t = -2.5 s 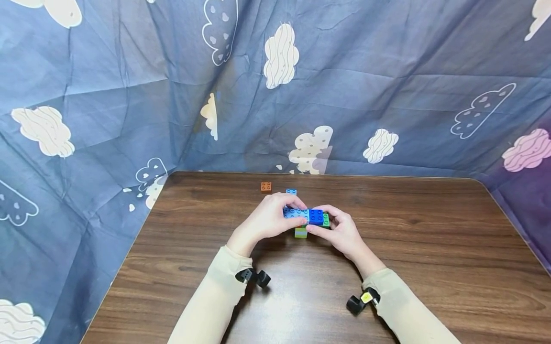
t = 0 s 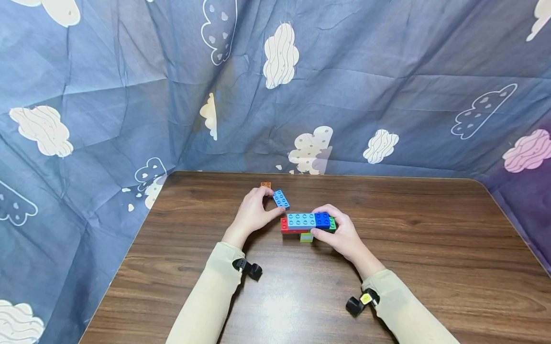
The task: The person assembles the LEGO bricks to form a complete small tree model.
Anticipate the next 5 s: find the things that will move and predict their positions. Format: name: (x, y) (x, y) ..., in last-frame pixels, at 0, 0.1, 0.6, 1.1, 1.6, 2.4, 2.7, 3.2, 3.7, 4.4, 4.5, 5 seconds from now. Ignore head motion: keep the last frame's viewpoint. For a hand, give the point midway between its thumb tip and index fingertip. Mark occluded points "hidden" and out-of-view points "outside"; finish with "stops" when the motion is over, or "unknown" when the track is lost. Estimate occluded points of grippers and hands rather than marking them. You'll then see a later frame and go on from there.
light blue 2x4 LEGO brick: (281, 200) (281, 200) (277, 208) (279, 208) (276, 205) (277, 187) (284, 189) (289, 195) (291, 196) (302, 199) (302, 201) (304, 210)
left hand: (288, 201) (289, 200) (285, 207) (284, 210) (286, 207) (287, 190) (294, 192) (300, 197) (304, 199) (314, 203) (314, 205) (314, 213)

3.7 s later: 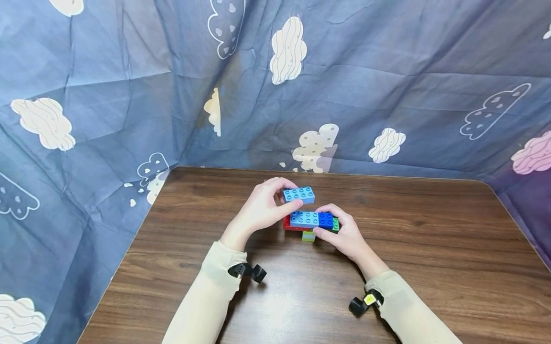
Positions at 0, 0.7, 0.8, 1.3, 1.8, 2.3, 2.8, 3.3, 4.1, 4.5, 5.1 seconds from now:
light blue 2x4 LEGO brick: (299, 195) (310, 198) (310, 200) (309, 210) (312, 214) stops
left hand: (308, 197) (319, 202) (319, 204) (319, 212) (320, 217) stops

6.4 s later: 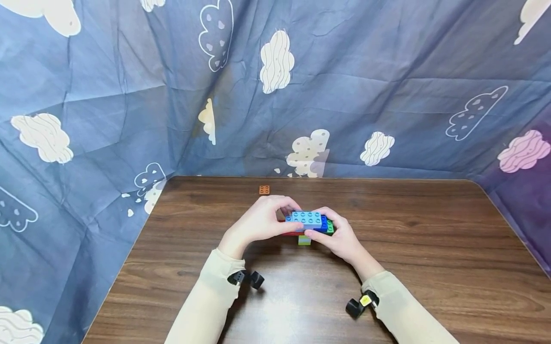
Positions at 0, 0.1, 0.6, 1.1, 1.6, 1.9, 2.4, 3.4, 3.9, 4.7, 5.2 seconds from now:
orange 2x2 LEGO brick: (264, 190) (264, 190) (264, 190) (264, 190) (264, 190) (264, 190) (267, 196) (268, 204) stops
left hand: (310, 221) (307, 218) (299, 212) (286, 196) (271, 192) (272, 194) (277, 201) stops

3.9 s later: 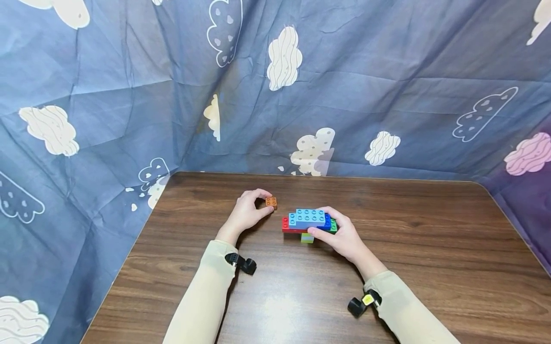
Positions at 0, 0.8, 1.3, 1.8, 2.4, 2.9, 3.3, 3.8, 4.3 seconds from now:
orange 2x2 LEGO brick: (271, 203) (271, 202) (271, 201) (271, 198) (282, 186) (301, 198) (308, 206) (310, 209) (310, 210)
left hand: (281, 203) (280, 202) (281, 203) (281, 200) (293, 188) (313, 201) (319, 209) (322, 212) (321, 212)

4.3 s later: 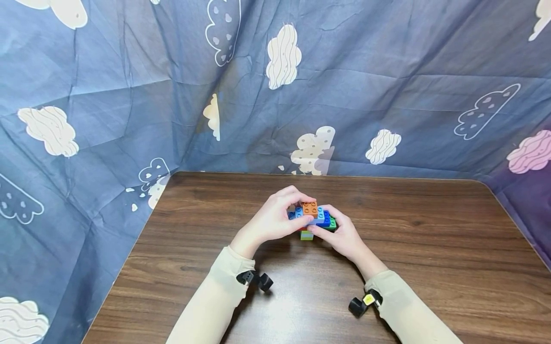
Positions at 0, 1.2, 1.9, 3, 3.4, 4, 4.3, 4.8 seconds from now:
light blue 2x4 LEGO brick: (316, 217) (318, 216) (318, 216) (319, 217) (318, 215) (310, 213) (308, 210) (308, 209)
orange 2x2 LEGO brick: (310, 209) (311, 210) (310, 208) (310, 208) (310, 208) (311, 203) (308, 199) (308, 198)
left hand: (322, 211) (323, 212) (325, 211) (324, 211) (324, 211) (313, 212) (310, 215) (308, 213)

